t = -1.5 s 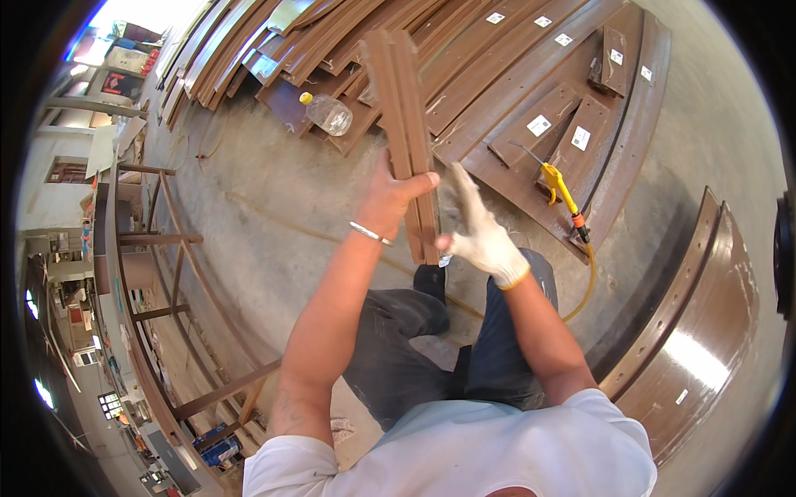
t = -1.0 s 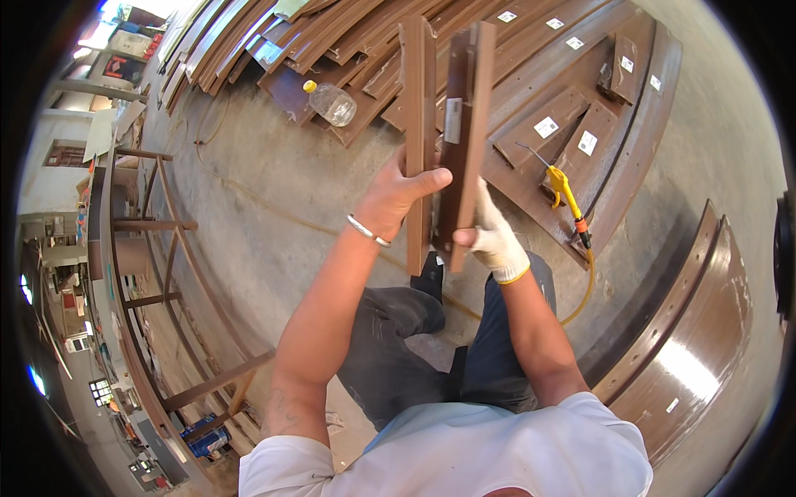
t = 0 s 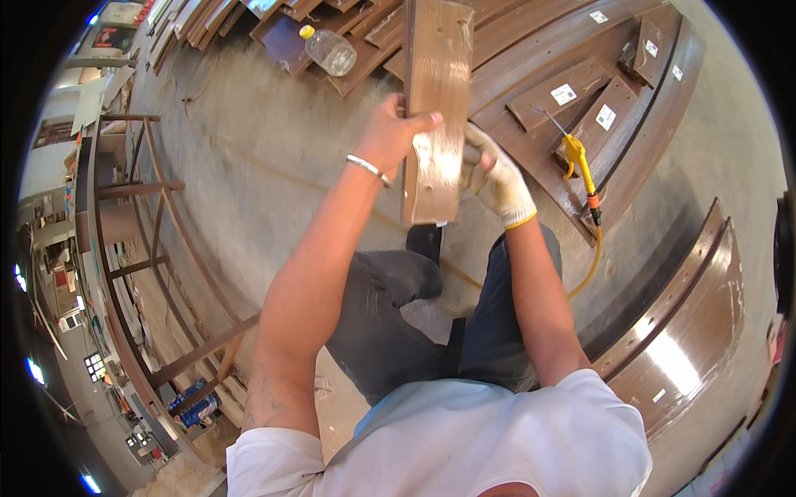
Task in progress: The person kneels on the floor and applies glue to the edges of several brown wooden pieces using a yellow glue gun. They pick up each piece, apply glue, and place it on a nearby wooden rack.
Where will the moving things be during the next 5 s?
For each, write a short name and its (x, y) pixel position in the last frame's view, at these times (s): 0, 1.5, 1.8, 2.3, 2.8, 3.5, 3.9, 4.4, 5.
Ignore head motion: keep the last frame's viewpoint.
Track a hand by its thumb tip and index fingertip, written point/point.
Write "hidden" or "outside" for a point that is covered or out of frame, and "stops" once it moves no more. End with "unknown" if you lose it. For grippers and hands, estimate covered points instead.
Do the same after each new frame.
bundle of short brown wooden boards: (437, 114) (378, 104) (417, 119) (452, 133) (461, 139) (467, 144) (481, 144) (482, 153) (475, 141)
small white label sticker: hidden (470, 156) (494, 160) (495, 127) (493, 134) (485, 151) (504, 149) (500, 153) (497, 138)
left hand: (437, 117)/(426, 102) (383, 100)/(364, 96) (414, 124)/(389, 86) (450, 135)/(458, 127) (458, 113)/(454, 145) (471, 138)/(465, 149) (489, 125)/(480, 147) (489, 158)/(481, 157) (485, 149)/(478, 144)
right hand: (485, 160)/(458, 130) (465, 174)/(466, 162) (496, 182)/(486, 155) (510, 152)/(512, 95) (512, 149)/(511, 89) (503, 143)/(505, 95) (506, 145)/(512, 104) (508, 148)/(514, 105) (499, 145)/(501, 142)

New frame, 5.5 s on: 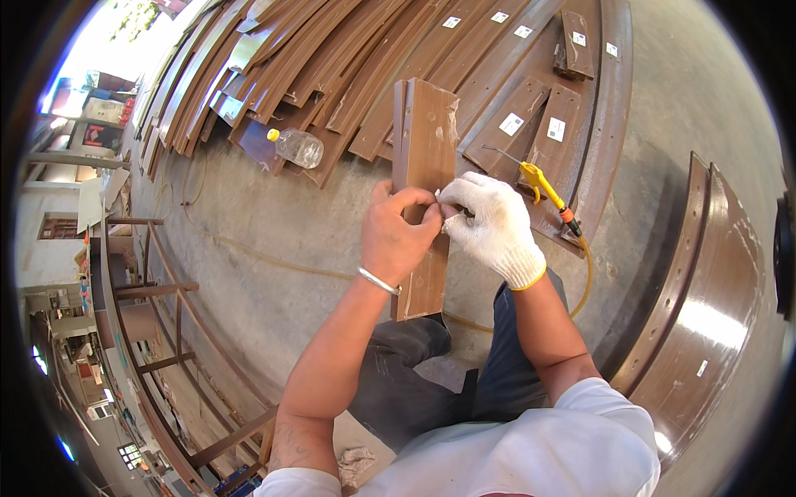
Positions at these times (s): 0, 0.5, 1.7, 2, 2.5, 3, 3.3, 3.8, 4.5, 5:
bundle of short brown wooden boards: (424, 199) (421, 201) (444, 210) (443, 210) (438, 205) (436, 199) (439, 208) (430, 207) (420, 200) (410, 215)
small white label sticker: (440, 203) (434, 207) (443, 186) (439, 187) (443, 190) (495, 156) (478, 161) (433, 185) (418, 182) (412, 218)
left hand: (430, 208)/(427, 201) (419, 204)/(419, 203) (427, 189)/(446, 199) (429, 193)/(441, 187) (439, 199)/(438, 202) (433, 197)/(434, 186) (429, 209)/(426, 166) (413, 205)/(422, 163) (414, 202)/(411, 184) (403, 234)/(356, 182)
right hand: (448, 208)/(449, 200) (452, 205)/(448, 204) (456, 201)/(457, 185) (453, 204)/(451, 188) (461, 191)/(459, 191) (514, 162)/(508, 158) (495, 178)/(496, 164) (461, 207)/(450, 191) (452, 213)/(431, 180) (402, 205)/(399, 182)

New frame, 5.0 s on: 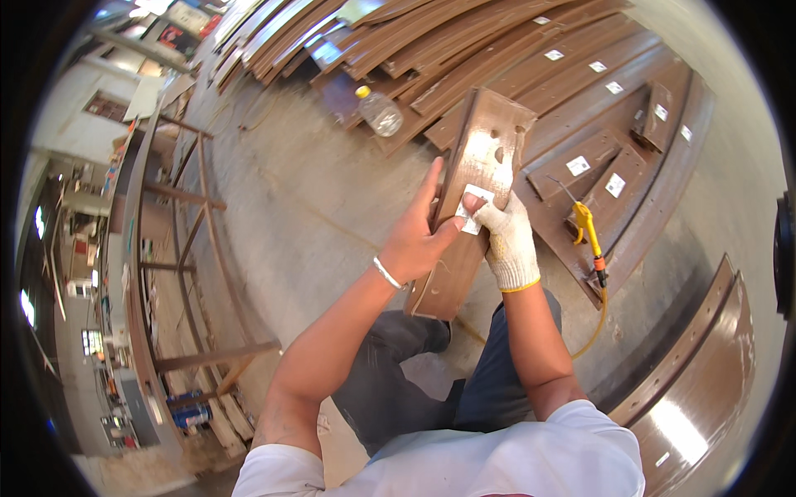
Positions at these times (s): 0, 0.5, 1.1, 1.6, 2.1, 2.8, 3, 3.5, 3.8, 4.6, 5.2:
bundle of short brown wooden boards: (473, 205) (390, 238) (316, 287) (126, 330) (140, 330) hidden hidden hidden hidden hidden hidden
small white label sticker: (474, 209) (389, 232) (312, 280) (118, 322) hidden hidden hidden hidden hidden hidden hidden
yellow gun with hose: (585, 221) (585, 221) (585, 221) (585, 221) (585, 221) (591, 216) (590, 262) (611, 333) (593, 316) (623, 315) (621, 301)
bundle of short brown wooden boards: (613, 189) (613, 189) (613, 189) (613, 189) (613, 189) (613, 189) (613, 189) (613, 189) (610, 190) (607, 201) (596, 180)
left hand: (460, 219)/(435, 159) (381, 246)/(354, 211) (303, 286)/(285, 260) (116, 326)/(114, 324) (125, 329)/(127, 330) (130, 230)/(129, 210) (288, 165)/(299, 141) (577, 237)/(575, 196) (593, 233)/(590, 184) (583, 230)/(582, 207) (591, 189)/(578, 170)
right hand: (472, 192)/(472, 174) (387, 232)/(396, 201) (342, 291)/(339, 265) (453, 267)/(449, 262) (495, 259)/(494, 254) (582, 228)/(596, 221) (580, 276)/(576, 277) (593, 342)/(596, 341) (580, 325)/(586, 328) (605, 327)/(610, 329) (606, 316)/(607, 313)

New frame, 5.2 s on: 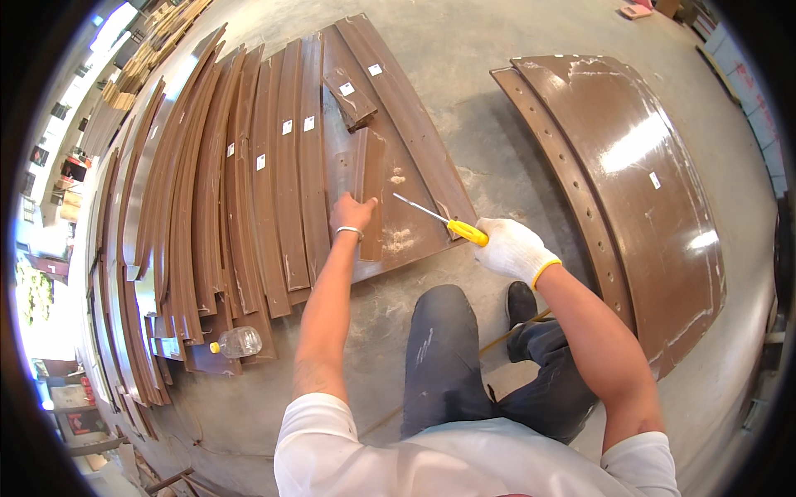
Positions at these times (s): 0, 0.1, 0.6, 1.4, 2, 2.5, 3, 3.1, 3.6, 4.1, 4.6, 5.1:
yellow gun with hose: (468, 231) (468, 234) (462, 246) (447, 240) (505, 225) (462, 259) (455, 253) (449, 251) (425, 239) (422, 264) (442, 258) (447, 256)
bundle of short brown wooden boards: (369, 194) (360, 199) (369, 208) (339, 207) (349, 221) (354, 216) (332, 225) (331, 226) (330, 261) (234, 248) (275, 200) (259, 254)
left hand: (377, 200)/(358, 202) (369, 205)/(347, 209) (370, 224)/(352, 217) (352, 228)/(330, 223) (350, 216)/(334, 221) (360, 224)/(335, 216) (331, 230)/(313, 222) (328, 229)/(310, 221) (323, 269)/(321, 257) (253, 241)/(249, 241) (264, 227)/(252, 212) (278, 256)/(261, 253)
right hand: (480, 245)/(481, 239) (481, 248)/(481, 243) (478, 259)/(478, 254) (465, 251)/(468, 250) (514, 240)/(519, 242) (477, 267)/(480, 267) (471, 262)/(474, 262) (464, 262)/(468, 262) (445, 250)/(448, 251) (445, 270)/(447, 268) (465, 267)/(464, 264) (469, 266)/(468, 264)

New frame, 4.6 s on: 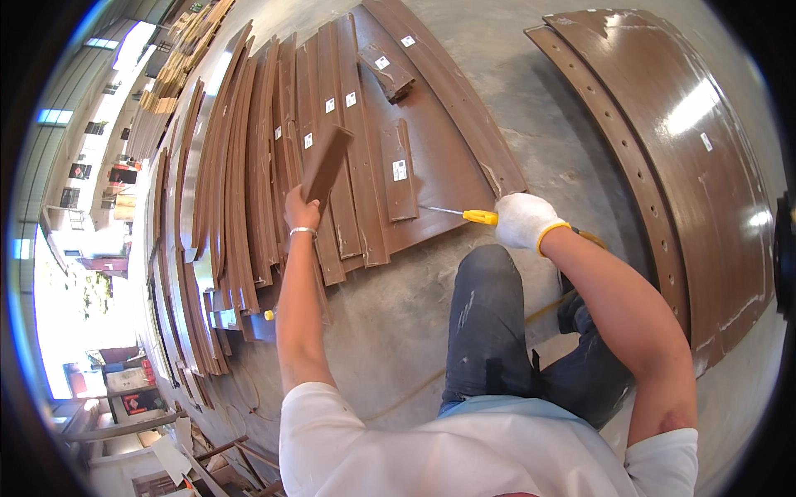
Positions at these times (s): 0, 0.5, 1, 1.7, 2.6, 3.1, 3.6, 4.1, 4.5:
yellow gun with hose: (480, 217) (487, 217) (480, 230) (458, 222) (416, 225) (443, 210) (421, 218) (438, 237) (429, 248)
bundle of short brown wooden boards: (322, 174) (310, 225) (321, 223) (319, 217) (342, 213) (323, 210) (346, 234) (316, 241) (305, 254)
left hand: (314, 200)/(302, 187) (330, 227)/(314, 225) (335, 229)/(315, 225) (325, 212)/(313, 211) (325, 210)/(332, 205) (328, 218)/(323, 200) (348, 241)/(352, 228) (322, 249)/(325, 235) (313, 253)/(314, 233)
right hand: (508, 228)/(509, 226) (513, 227)/(514, 226) (507, 239)/(509, 237) (483, 233)/(488, 232) (446, 231)/(449, 228) (466, 221)/(472, 220) (442, 229)/(452, 227) (466, 246)/(469, 243) (454, 250)/(459, 246)

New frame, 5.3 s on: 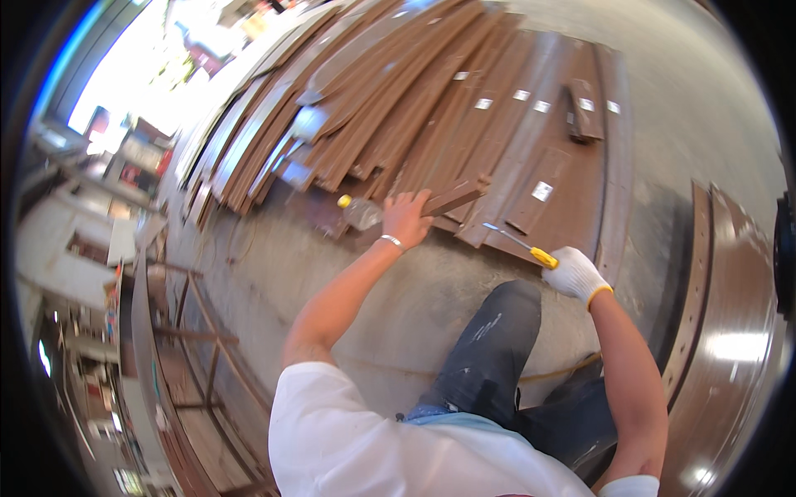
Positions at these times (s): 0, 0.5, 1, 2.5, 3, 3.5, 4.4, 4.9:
yellow gun with hose: (544, 257) (529, 266) (553, 218) (566, 244) (588, 270) (604, 263) (583, 301) (585, 281)
bundle of short brown wooden boards: (429, 207) (365, 247) (162, 426) hidden hidden hidden hidden hidden
bundle of short brown wooden boards: (540, 191) (540, 191) (540, 191) (540, 191) (540, 191) (538, 194) (520, 168) (518, 192)
left hand: (429, 220)/(428, 194) (373, 255)/(353, 235) (162, 421)/(149, 409) (208, 385)/(194, 385) (532, 226)/(518, 195) (529, 218)/(518, 208) (517, 193)/(505, 192) (507, 213)/(496, 202)
right hand: (549, 269)/(553, 269) (527, 277)/(530, 274) (553, 233)/(553, 234) (569, 264)/(571, 265) (596, 286)/(596, 288) (607, 280)/(607, 283) (590, 319)/(590, 322) (594, 299)/(594, 301)

